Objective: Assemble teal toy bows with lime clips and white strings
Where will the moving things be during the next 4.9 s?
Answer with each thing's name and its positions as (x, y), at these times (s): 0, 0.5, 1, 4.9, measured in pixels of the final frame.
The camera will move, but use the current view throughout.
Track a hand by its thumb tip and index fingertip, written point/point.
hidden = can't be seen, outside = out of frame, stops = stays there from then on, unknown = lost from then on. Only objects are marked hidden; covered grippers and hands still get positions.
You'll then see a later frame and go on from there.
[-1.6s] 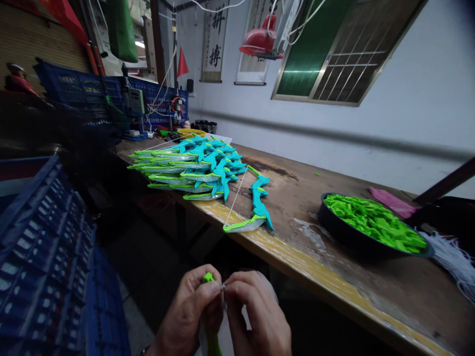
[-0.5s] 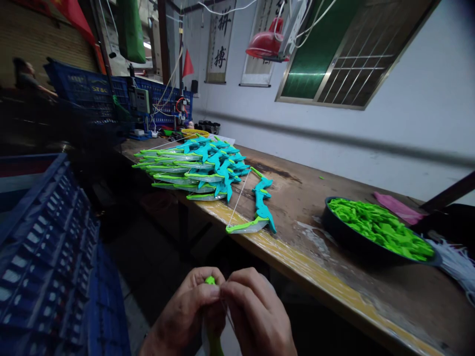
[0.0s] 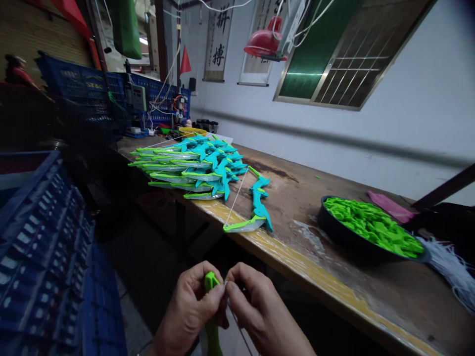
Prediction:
teal toy bow: (212, 331) (209, 333) (208, 334) (235, 194)
white bow string: (237, 322) (231, 320) (220, 287) (210, 195)
left hand: (228, 282)/(220, 291) (221, 280)/(217, 293) (218, 280)/(214, 291) unknown
right hand: (225, 280)/(227, 296) (227, 283)/(225, 293) (229, 285)/(223, 300) (365, 234)/(363, 229)

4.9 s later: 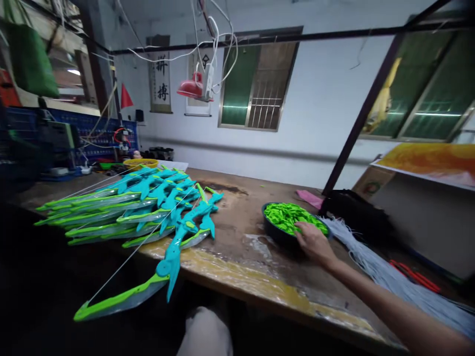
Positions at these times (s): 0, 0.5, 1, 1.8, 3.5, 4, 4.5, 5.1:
teal toy bow: hidden (156, 270) (165, 245) (181, 237) (242, 317) (221, 278) (207, 260) (230, 267)
lime clip: hidden hidden hidden hidden hidden hidden (279, 217) (243, 265)
right hand: (292, 233)/(291, 229) (299, 227)/(305, 234) (301, 233)/(305, 236) (304, 221)/(306, 222) (249, 335)/(234, 283) (228, 304)/(220, 287) (273, 215)/(275, 214) (248, 258)/(247, 259)

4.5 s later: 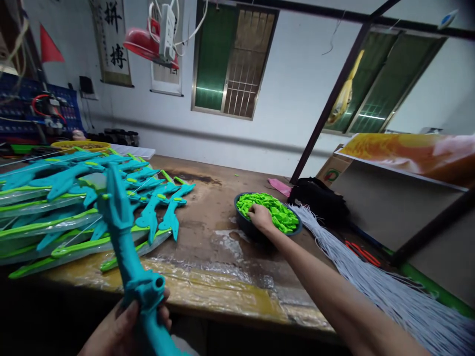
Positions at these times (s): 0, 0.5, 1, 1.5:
teal toy bow: (145, 292) (177, 305) outside outside
lime clip: (250, 210) (191, 310) outside outside
left hand: (145, 293)/(151, 278) (171, 315)/(169, 280) outside/(154, 308) outside/(153, 345)
right hand: (244, 207)/(247, 206) (199, 298)/(201, 293) (189, 349)/outside outside/(183, 346)

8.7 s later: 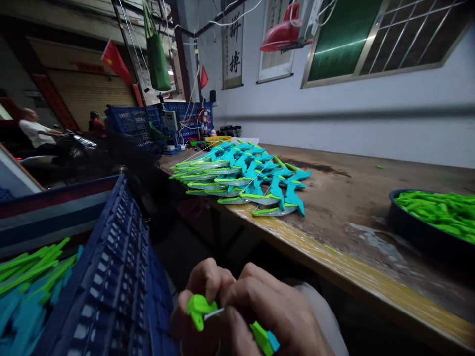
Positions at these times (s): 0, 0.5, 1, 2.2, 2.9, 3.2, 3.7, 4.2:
teal toy bow: (223, 331) hidden hidden (240, 302) (238, 300) (233, 280) (233, 276) (228, 280)
white bow string: (214, 313) (214, 304) (214, 296) (252, 270) (249, 275) (258, 294) stops

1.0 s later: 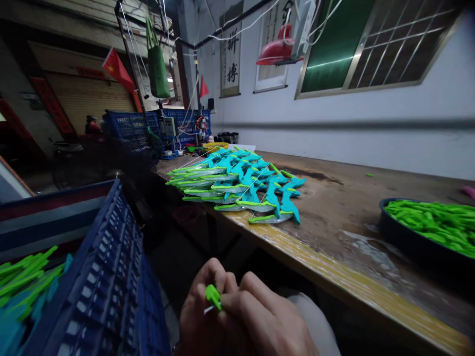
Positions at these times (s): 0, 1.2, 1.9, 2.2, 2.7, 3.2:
teal toy bow: hidden (235, 314) (233, 313) (228, 291) (228, 288) (223, 292)
white bow string: (209, 310) (247, 281) (244, 286) (253, 306) stops
right hand: (227, 301)/(219, 315) (245, 285)/(255, 290) (245, 287)/(246, 294) (249, 293)/(251, 308) (254, 289)/(246, 293) (259, 285)/(253, 296)

